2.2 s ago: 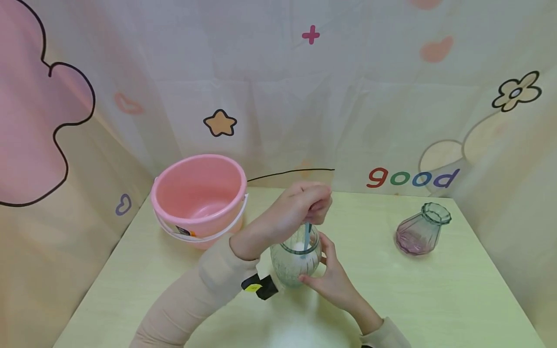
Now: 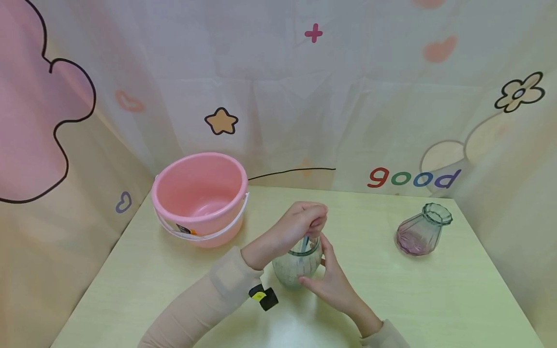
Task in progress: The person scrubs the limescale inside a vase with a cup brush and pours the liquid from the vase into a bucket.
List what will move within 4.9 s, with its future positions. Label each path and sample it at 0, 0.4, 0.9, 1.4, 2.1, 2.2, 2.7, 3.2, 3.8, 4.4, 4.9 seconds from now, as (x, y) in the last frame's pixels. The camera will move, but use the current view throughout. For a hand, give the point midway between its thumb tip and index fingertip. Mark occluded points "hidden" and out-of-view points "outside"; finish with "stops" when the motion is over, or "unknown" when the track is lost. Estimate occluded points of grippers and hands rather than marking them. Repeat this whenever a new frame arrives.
blue cup brush with white sponge head: (305, 245) (306, 242) (308, 235) (307, 240) (304, 244) (305, 244) (305, 245) (305, 241) (308, 235) (307, 231) (305, 224)
left hand: (317, 215) (317, 213) (317, 201) (318, 208) (317, 217) (317, 217) (316, 219) (317, 212) (320, 203) (320, 194) (316, 186)

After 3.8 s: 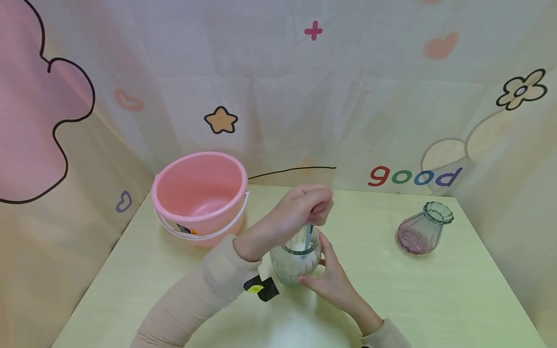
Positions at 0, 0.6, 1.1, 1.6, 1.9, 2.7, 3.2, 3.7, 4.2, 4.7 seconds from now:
blue cup brush with white sponge head: (308, 235) (307, 231) (305, 224) (301, 208) (302, 206) (300, 191) (288, 177) (276, 172) (271, 194) (268, 210)
left hand: (321, 202) (320, 193) (316, 185) (309, 168) (310, 164) (303, 143) (279, 128) (258, 131) (266, 165) (265, 186)

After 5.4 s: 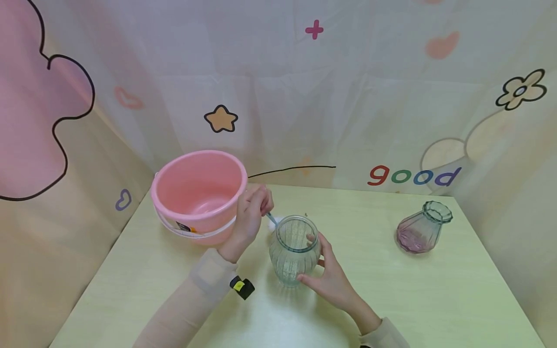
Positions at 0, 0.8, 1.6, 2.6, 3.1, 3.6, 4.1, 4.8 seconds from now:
blue cup brush with white sponge head: (270, 217) (268, 225) (258, 231) (251, 234) (251, 243) (251, 246) (252, 250) (252, 251)
left hand: (266, 196) (262, 207) (251, 218) (237, 233) (235, 250) (234, 257) (233, 262) (236, 262)

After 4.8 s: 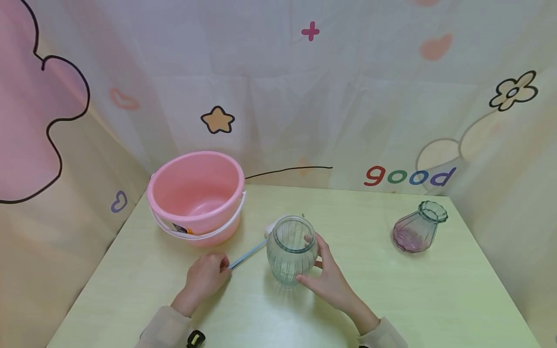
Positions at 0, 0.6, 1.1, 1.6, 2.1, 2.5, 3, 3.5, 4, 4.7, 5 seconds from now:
clear ribbed glass vase: (292, 251) (291, 251) (292, 251) (292, 250) (294, 251) (296, 249) (295, 245) (289, 242) (286, 228) (291, 212) (291, 206)
left hand: (234, 263) (264, 250) (276, 249) (279, 250) (280, 249) (280, 246) (280, 243) (277, 241) (266, 238) (190, 227) (161, 214)
right hand: (303, 249) (304, 249) (305, 249) (300, 247) (301, 249) (302, 247) (302, 241) (298, 238) (295, 225) (298, 208) (299, 205)

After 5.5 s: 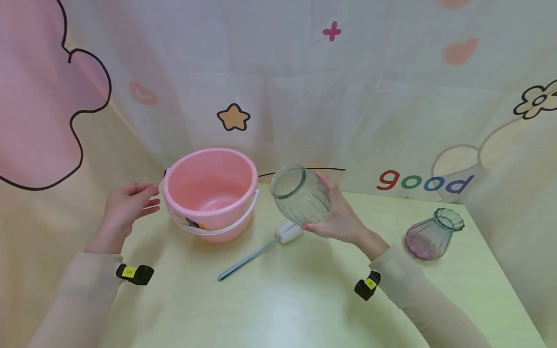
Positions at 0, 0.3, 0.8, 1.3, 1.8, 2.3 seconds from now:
clear ribbed glass vase: (303, 198) (299, 194) (294, 184) (285, 172) (276, 161) (264, 152)
right hand: (310, 200) (306, 197) (301, 186) (289, 173) (274, 164) (256, 158)

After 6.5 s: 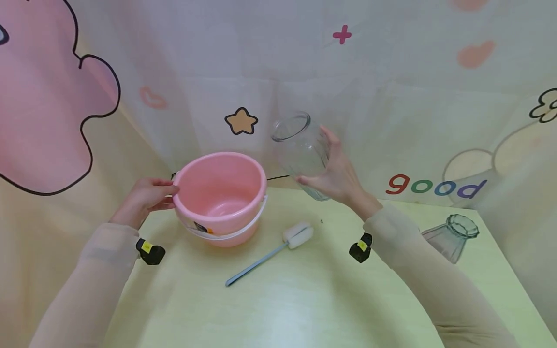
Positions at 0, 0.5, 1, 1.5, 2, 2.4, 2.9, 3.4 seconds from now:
clear ribbed glass vase: (303, 155) (319, 174) (333, 182) (340, 189) (344, 199) (342, 206) (346, 209) (352, 211)
left hand: (185, 185) (185, 186) (203, 167) (282, 183) (323, 198) (329, 204) (334, 207) (341, 208)
right hand: (309, 156) (325, 172) (338, 180) (347, 186) (350, 195) (350, 204) (355, 206) (361, 206)

